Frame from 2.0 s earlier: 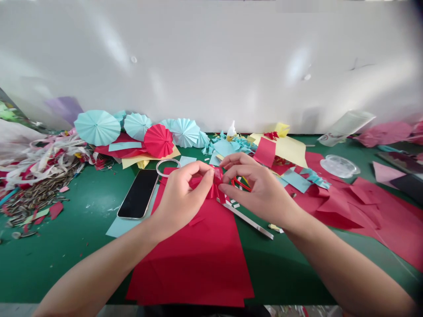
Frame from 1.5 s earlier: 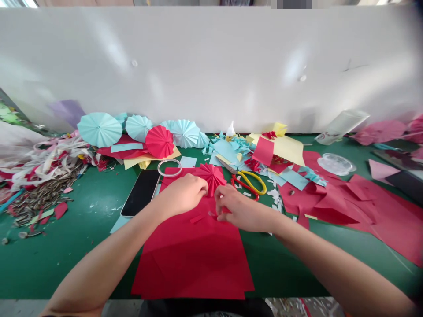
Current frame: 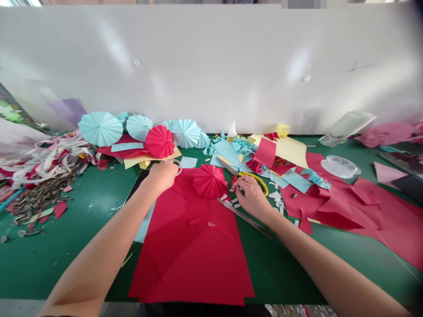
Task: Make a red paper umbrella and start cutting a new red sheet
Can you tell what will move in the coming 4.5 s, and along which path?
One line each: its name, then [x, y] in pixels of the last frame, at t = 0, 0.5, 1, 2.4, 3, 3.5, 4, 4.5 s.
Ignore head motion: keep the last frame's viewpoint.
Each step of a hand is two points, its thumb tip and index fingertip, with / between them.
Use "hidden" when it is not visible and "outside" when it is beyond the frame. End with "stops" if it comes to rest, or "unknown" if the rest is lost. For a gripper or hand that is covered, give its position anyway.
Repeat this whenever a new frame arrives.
white tape roll: [172, 167] [199, 163] [223, 184] [216, 191] [218, 193] [177, 155] [173, 163] [169, 169]
left hand: [171, 174]/[175, 177] [195, 175]/[193, 177] [225, 196]/[226, 198] [220, 213]/[226, 212] [228, 212]/[234, 216] [188, 165]/[191, 165] [175, 178]/[179, 181] [182, 181]/[179, 186]
right hand: [239, 188]/[233, 191] [234, 191]/[228, 179] [228, 215]/[228, 191] [234, 207]/[234, 211] [236, 205]/[236, 207] [229, 214]/[224, 215] [217, 231]/[204, 204] [221, 228]/[205, 208]

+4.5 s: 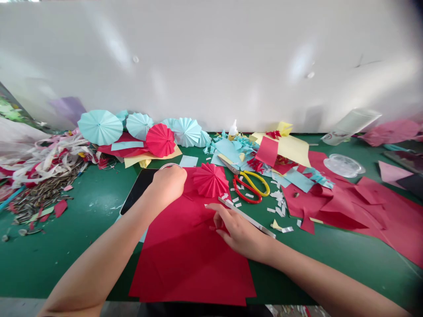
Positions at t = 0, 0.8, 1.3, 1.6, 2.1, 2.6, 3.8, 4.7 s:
thin red paper strip: hidden hidden [229, 209] [225, 209] [218, 196] [217, 195] [216, 190] [217, 190]
left hand: [183, 181]/[180, 185] [198, 210]/[195, 216] [220, 215]/[226, 217] [221, 213]/[226, 214] [214, 197]/[220, 191] [212, 194]/[217, 189] [218, 195]/[220, 190] [222, 198]/[220, 187]
right hand: [222, 228]/[206, 207] [226, 226]/[209, 200] [224, 210]/[231, 182] [224, 210]/[235, 183] [228, 206]/[239, 182] [229, 206]/[237, 185] [230, 203]/[236, 194] [228, 201]/[237, 189]

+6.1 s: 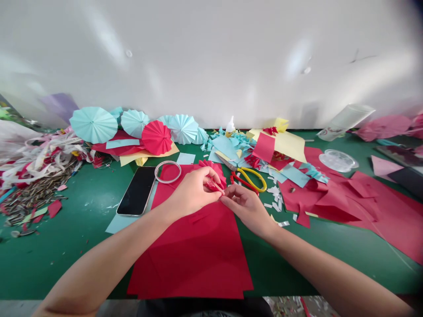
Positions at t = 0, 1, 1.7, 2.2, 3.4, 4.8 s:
thin red paper strip: [217, 186] [207, 197] [208, 199] [208, 201] [203, 193] [204, 196]
left hand: [222, 193]/[221, 185] [215, 201]/[206, 192] [216, 201]/[208, 194] [217, 203]/[206, 197] [207, 194]/[198, 190] [207, 196]/[200, 193]
right hand: [221, 196]/[224, 199] [221, 202]/[220, 205] [221, 203]/[221, 207] [222, 205]/[221, 209] [231, 191]/[233, 199] [228, 190]/[223, 190]

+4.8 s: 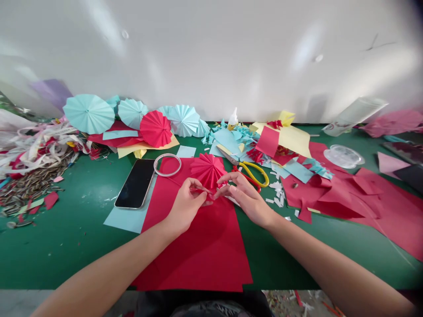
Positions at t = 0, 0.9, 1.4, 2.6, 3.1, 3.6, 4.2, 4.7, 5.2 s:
thin red paper strip: [205, 190] [206, 189] [206, 188] [201, 186] [204, 184] [211, 189] [213, 204] [225, 187] [228, 183]
left hand: [208, 190]/[201, 187] [207, 192]/[203, 189] [205, 190]/[202, 186] [203, 188]/[196, 176] [199, 185]/[192, 175] [209, 190]/[198, 176] [216, 201]/[210, 184] [179, 174]/[186, 170] [186, 184]/[190, 189]
right hand: [231, 185]/[225, 184] [231, 176]/[227, 179] [239, 173]/[231, 175] [241, 201]/[218, 175] [237, 189]/[224, 171] [224, 191]/[218, 184] [218, 205]/[218, 207] [229, 183]/[230, 184] [227, 185]/[228, 184]

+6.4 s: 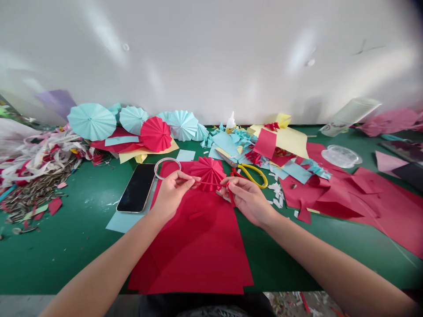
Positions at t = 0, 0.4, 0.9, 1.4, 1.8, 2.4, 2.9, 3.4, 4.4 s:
thin red paper strip: [210, 184] [209, 187] [209, 197] [212, 193] [213, 193] [214, 195] [215, 198] [217, 201] [219, 206]
left hand: [196, 179]/[191, 181] [199, 189]/[198, 189] [206, 199]/[210, 198] [206, 195]/[209, 194] [206, 199]/[209, 198] [208, 202]/[210, 202] [209, 203]/[211, 205] [210, 206]/[215, 205] [212, 208]/[217, 212]
right hand: [229, 184]/[229, 187] [225, 188]/[226, 195] [218, 206]/[216, 209] [221, 199]/[221, 202] [221, 195]/[222, 199] [220, 194]/[225, 201] [221, 195]/[227, 201] [222, 196]/[224, 201] [222, 204]/[225, 202]

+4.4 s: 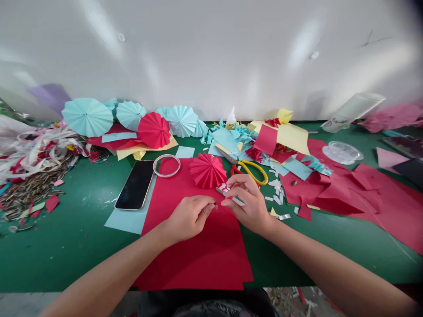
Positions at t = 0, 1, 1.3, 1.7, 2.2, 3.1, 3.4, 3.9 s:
thin red paper strip: [219, 203] [221, 199] [222, 204] [221, 201] [223, 194] stops
left hand: [212, 205]/[217, 209] [215, 201]/[216, 214] [216, 207]/[217, 221] [218, 204]/[221, 211] [216, 199]/[214, 209] [218, 202]/[213, 204] [215, 199]/[213, 207] [215, 199]/[214, 211]
right hand: [222, 201]/[225, 200] [224, 198]/[225, 200] [223, 201]/[224, 203] [224, 197]/[223, 200] [226, 193]/[229, 196] [225, 191]/[226, 194] [225, 191]/[228, 194] [224, 191]/[223, 190]

